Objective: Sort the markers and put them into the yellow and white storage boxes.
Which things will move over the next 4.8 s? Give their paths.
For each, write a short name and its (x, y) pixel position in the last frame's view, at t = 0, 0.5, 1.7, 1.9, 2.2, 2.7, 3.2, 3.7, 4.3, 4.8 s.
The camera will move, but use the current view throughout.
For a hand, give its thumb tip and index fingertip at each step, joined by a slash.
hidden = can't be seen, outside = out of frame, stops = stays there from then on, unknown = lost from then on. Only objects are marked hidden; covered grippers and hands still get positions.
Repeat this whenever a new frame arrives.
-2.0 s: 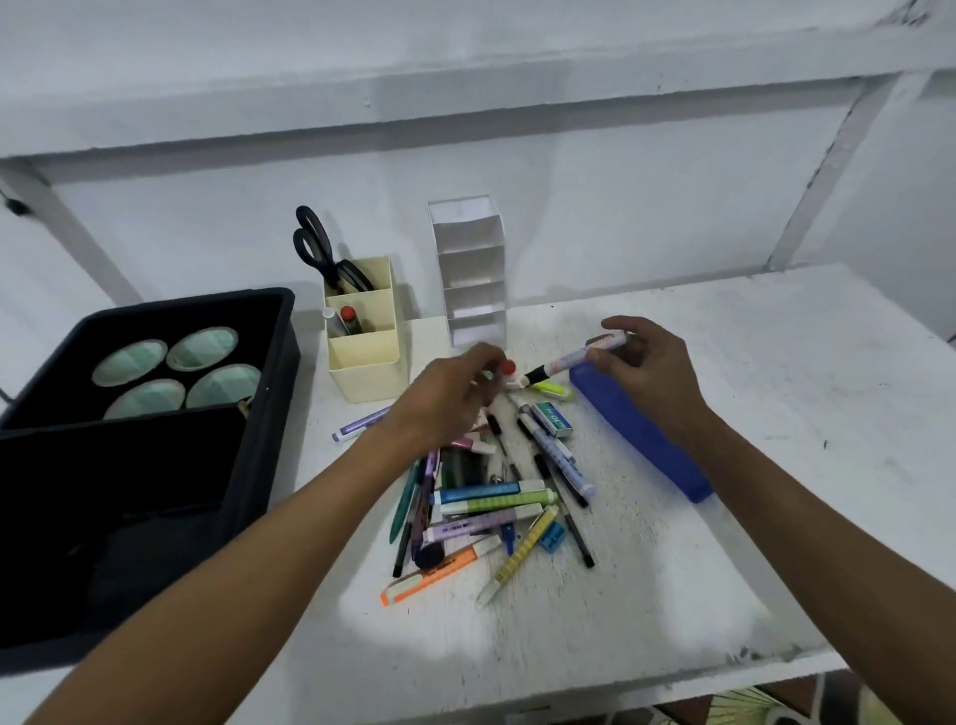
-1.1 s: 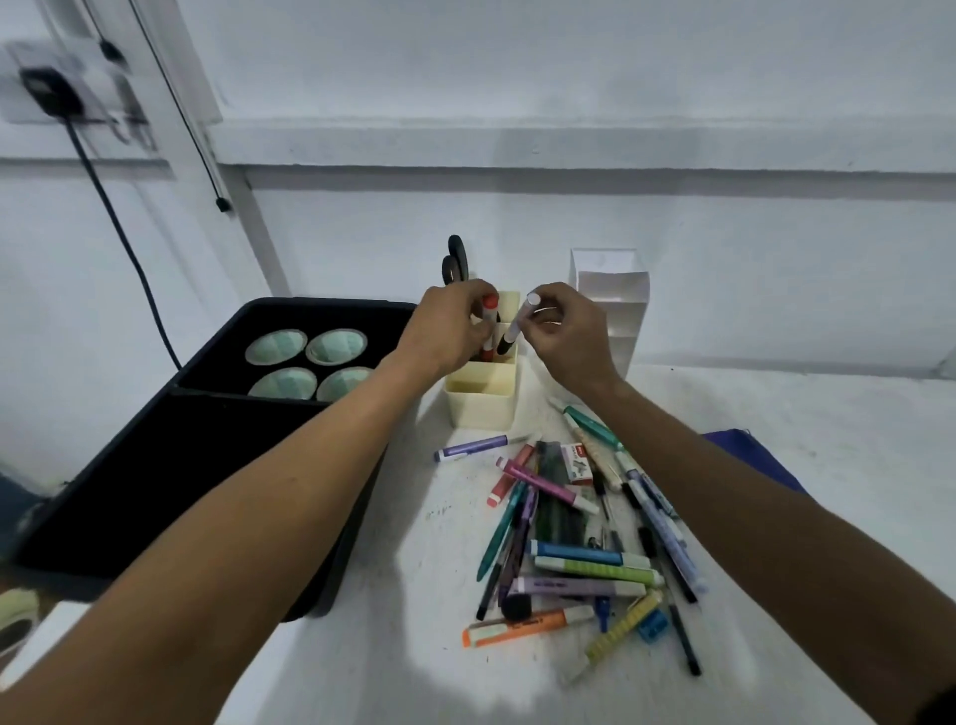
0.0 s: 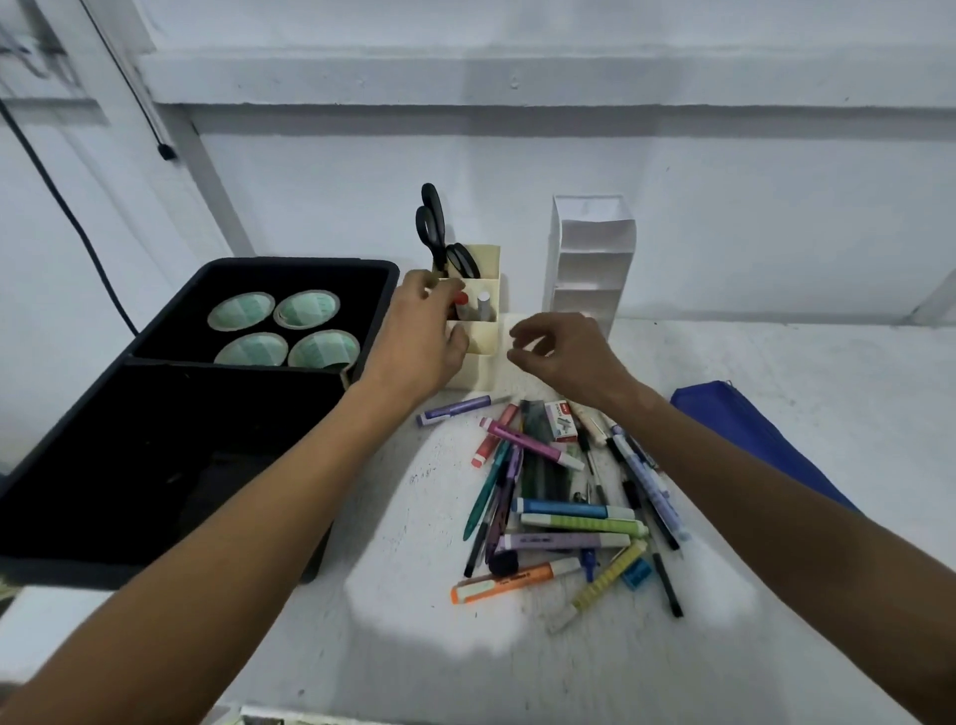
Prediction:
black pen: (478, 543) (480, 537) (487, 468) (469, 421) (430, 308) (438, 325) (424, 327) (426, 332) stops
black pen: (589, 456) (588, 450) (581, 403) (552, 378) (513, 339) (462, 329) (450, 333) (445, 338) (440, 343) (440, 343)
black pen: (647, 504) (647, 504) (647, 504) (647, 504) (647, 504) (647, 504) (647, 504) (647, 504) (663, 518) (640, 482)
black pen: (654, 553) (654, 553) (654, 553) (654, 553) (654, 553) (654, 553) (654, 553) (654, 553) (654, 553) (667, 531)
left hand: (459, 325)/(459, 285) (479, 511)/(480, 507) (480, 481)/(466, 484) (454, 399)/(448, 396) (429, 288)/(416, 278) (430, 300)/(426, 309) (430, 334)/(426, 328) (464, 344)/(460, 316) (632, 481)/(645, 485) (608, 470)/(620, 465)
right hand: (511, 352)/(511, 332) (585, 473)/(587, 464) (587, 417)/(577, 399) (571, 393)/(560, 377) (522, 335)/(526, 331) (462, 327)/(467, 333) (446, 346)/(446, 345) (521, 363)/(515, 339) (666, 515)/(680, 507) (687, 516)/(680, 515)

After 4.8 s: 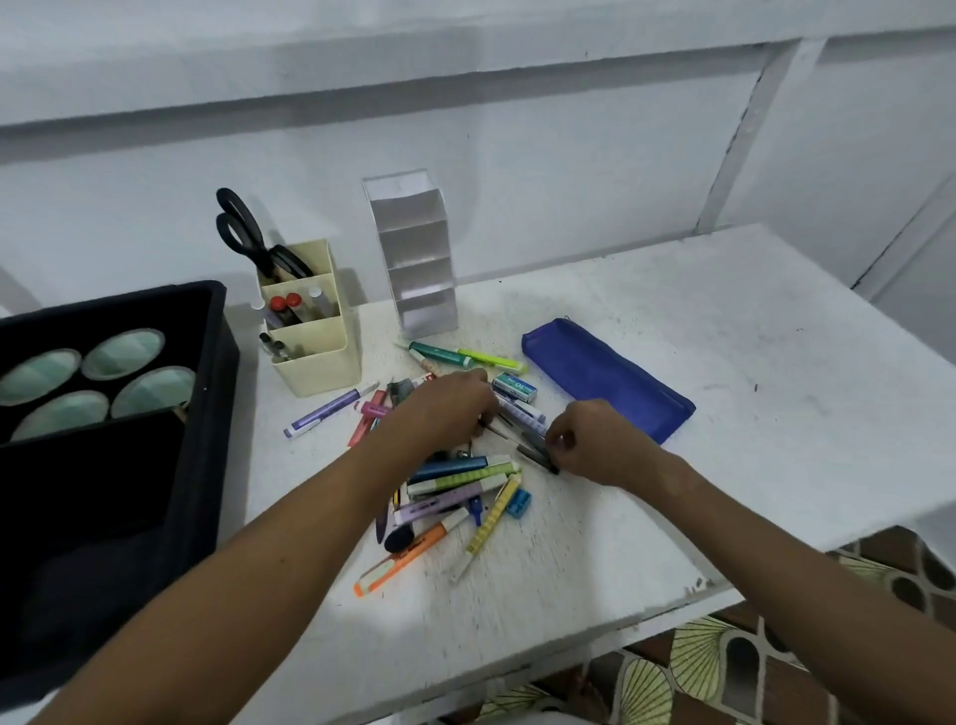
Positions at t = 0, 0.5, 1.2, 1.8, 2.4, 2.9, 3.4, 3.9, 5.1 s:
black pen: (505, 425) (472, 387) (260, 231) (272, 312) (282, 337) (294, 347) stops
black pen: (538, 459) (506, 416) (387, 295) (316, 317) (320, 329) (319, 342) stops
purple highlighter: (326, 411) (326, 411) (326, 411) (326, 411) (326, 411) (326, 411) (326, 409) (344, 349) (384, 211)
magenta highlighter: (378, 411) (378, 411) (378, 411) (378, 411) (378, 411) (378, 411) (357, 415) (409, 363) (406, 198)
left hand: (478, 423)/(489, 416) (425, 399)/(438, 389) (300, 233)/(296, 255) (298, 306)/(284, 315) (312, 347)/(304, 342) (273, 371)/(246, 347) (299, 427)/(305, 422) (349, 348)/(342, 358) (387, 206)/(381, 220)
right hand: (549, 441)/(546, 442) (535, 441)/(543, 438) (400, 255)/(393, 242) (316, 296)/(311, 283) (311, 334)/(306, 315) (345, 367)/(346, 344) (354, 426)/(366, 409) (395, 330)/(382, 308) (407, 221)/(397, 201)

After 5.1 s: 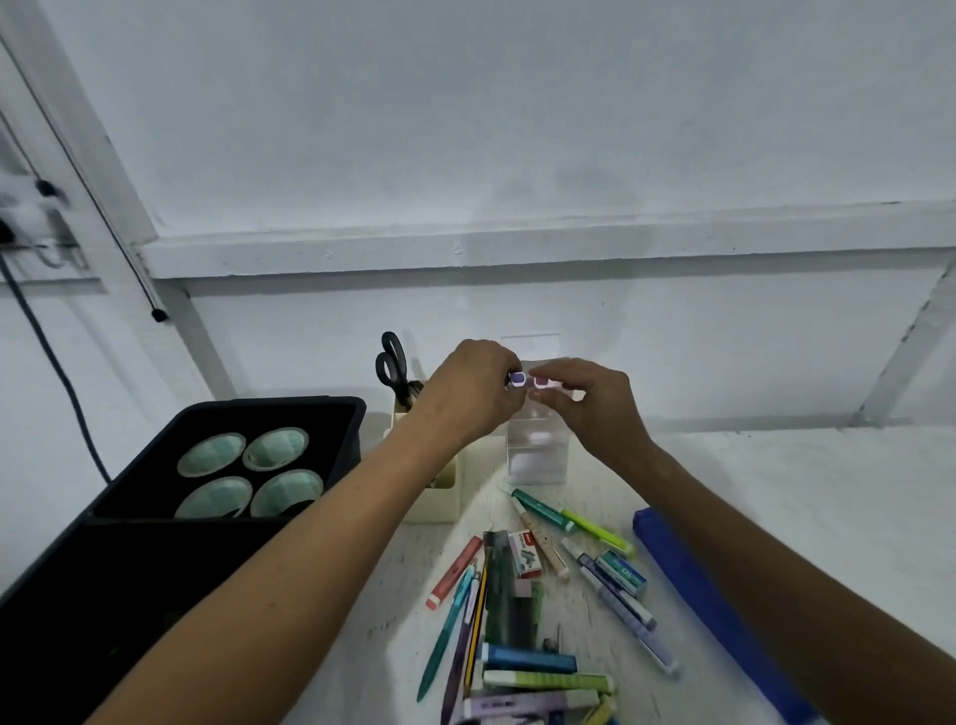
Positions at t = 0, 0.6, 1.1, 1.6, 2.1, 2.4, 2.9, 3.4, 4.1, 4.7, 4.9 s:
teal highlighter: (539, 508) (539, 508) (539, 508) (539, 508) (539, 508) (539, 508) (555, 498) (573, 486) (542, 325) (539, 369) (539, 378)
neon yellow-green highlighter: (596, 531) (596, 531) (596, 531) (596, 531) (596, 531) (596, 531) (592, 527) (603, 502) (590, 348) (561, 376) (557, 379)
left hand: (520, 377)/(513, 386) (515, 382)/(512, 385) (514, 381)/(514, 379) (512, 391)/(515, 371) (505, 390)/(507, 360) (509, 415)/(504, 385) (564, 519)/(569, 498) (572, 485)/(571, 478) (547, 311)/(542, 277) (547, 375)/(541, 364) (548, 382)/(541, 378)
right hand: (536, 391)/(531, 372) (532, 386)/(526, 379) (529, 382)/(517, 369) (532, 391)/(522, 379) (538, 417)/(525, 378) (552, 412)/(544, 374) (615, 546)/(613, 531) (622, 504)/(616, 496) (598, 354)/(603, 339) (554, 383)/(556, 372) (546, 387)/(538, 374)

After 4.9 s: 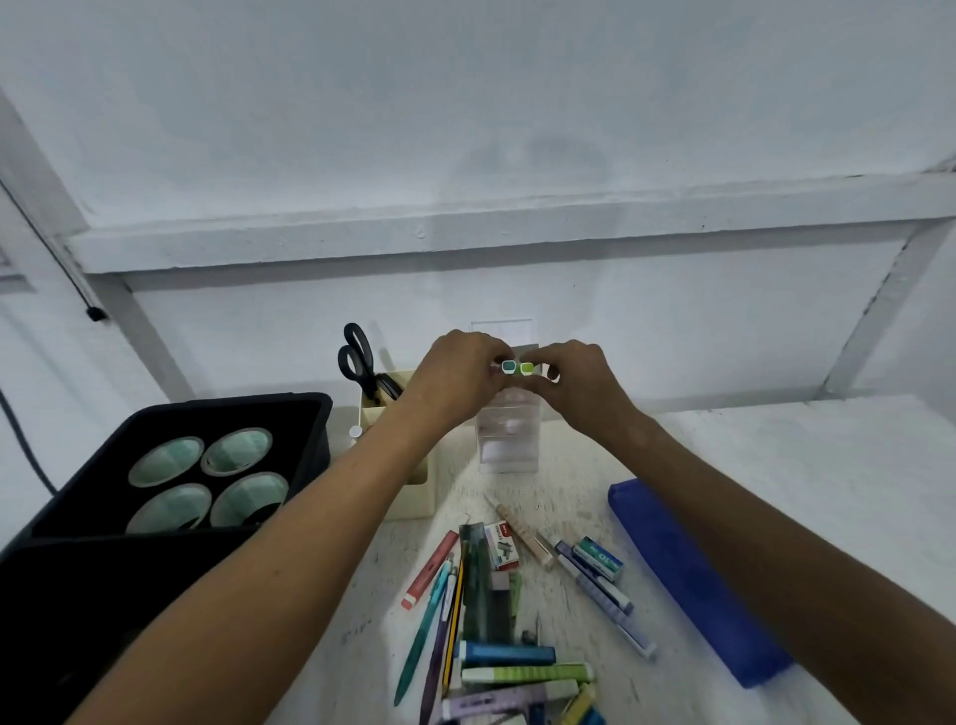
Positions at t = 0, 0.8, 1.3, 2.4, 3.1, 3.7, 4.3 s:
coral red highlighter: (430, 568) (430, 568) (430, 568) (436, 482) (468, 397) (477, 405) (479, 405)
beige highlighter: (524, 534) (524, 534) (524, 534) (533, 475) (532, 403) (495, 404) (492, 405)
left hand: (518, 371)/(511, 367) (505, 371)/(506, 355) (479, 463)/(475, 457) (449, 476)/(444, 460) (470, 394)/(467, 397) (479, 408)/(480, 409) (479, 406)/(484, 403)
right hand: (516, 376)/(508, 363) (525, 373)/(513, 360) (526, 477)/(522, 468) (557, 469)/(550, 458) (533, 410)/(539, 397) (488, 413)/(490, 399) (496, 410)/(486, 398)

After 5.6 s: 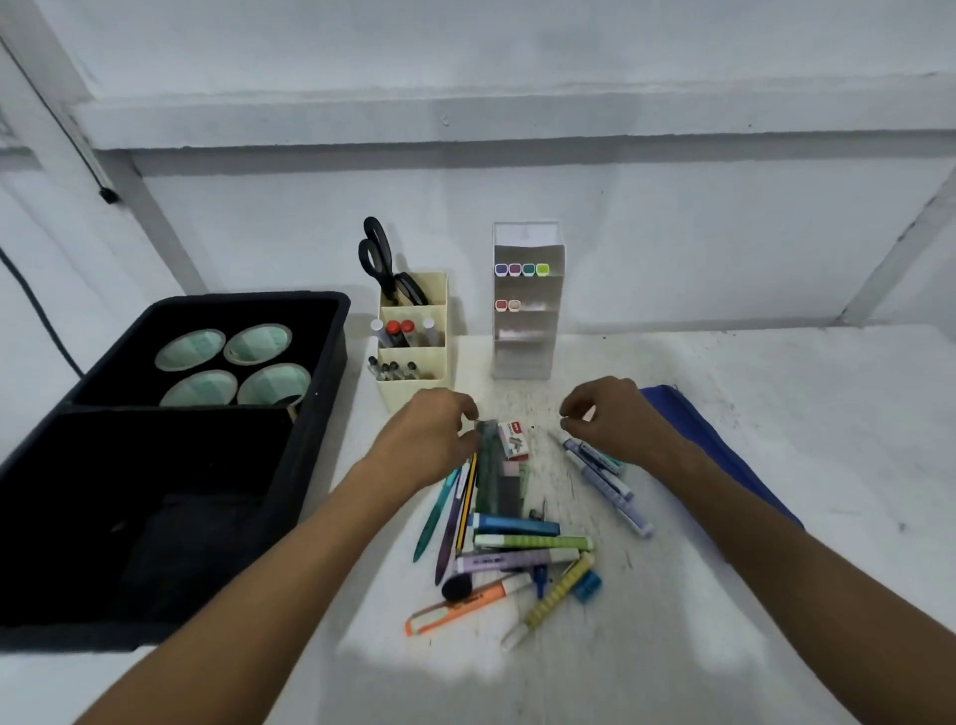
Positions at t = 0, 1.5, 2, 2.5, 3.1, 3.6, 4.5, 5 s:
indigo and white highlighter: (599, 469) (546, 328) (517, 296) (528, 275) (526, 291) (526, 303) stops
pale periwinkle highlighter: (612, 496) (594, 403) (573, 298) (568, 292) (557, 299) (542, 302) stops
left hand: (478, 428)/(474, 412) (543, 332)/(547, 341) (521, 288)/(520, 243) (527, 285)/(534, 268) (529, 292)/(528, 285) (527, 302)/(526, 302) (520, 311)/(533, 294) (507, 328)/(529, 295)
right hand: (564, 418)/(562, 412) (621, 394)/(621, 387) (589, 299)/(592, 280) (573, 293)/(572, 280) (549, 303)/(552, 294) (537, 303)/(529, 295) (540, 316)/(535, 280) (544, 315)/(533, 298)

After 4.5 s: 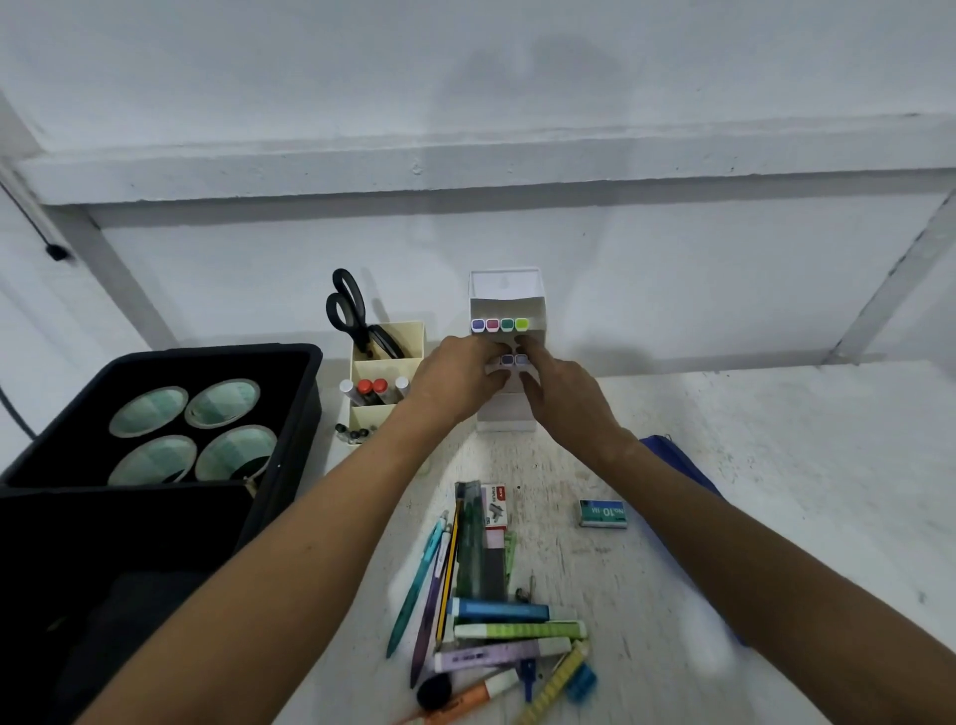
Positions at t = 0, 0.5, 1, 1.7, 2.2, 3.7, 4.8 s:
blue highlighter: (502, 610) (502, 610) (502, 610) (500, 599) (457, 514) (479, 394) (482, 391)
light green patterned highlighter: (520, 629) (520, 629) (520, 629) (521, 617) (527, 535) (506, 391) (498, 391)
left hand: (502, 367)/(515, 348) (488, 386)/(510, 349) (476, 544)/(485, 526) (473, 596)/(476, 586) (416, 503)/(424, 497) (474, 392)/(478, 396) (481, 394)/(485, 380)
right hand: (523, 372)/(517, 334) (527, 370)/(516, 352) (527, 548)/(527, 535) (554, 632)/(541, 589) (571, 545)/(554, 537) (503, 399)/(501, 381) (492, 398)/(489, 380)

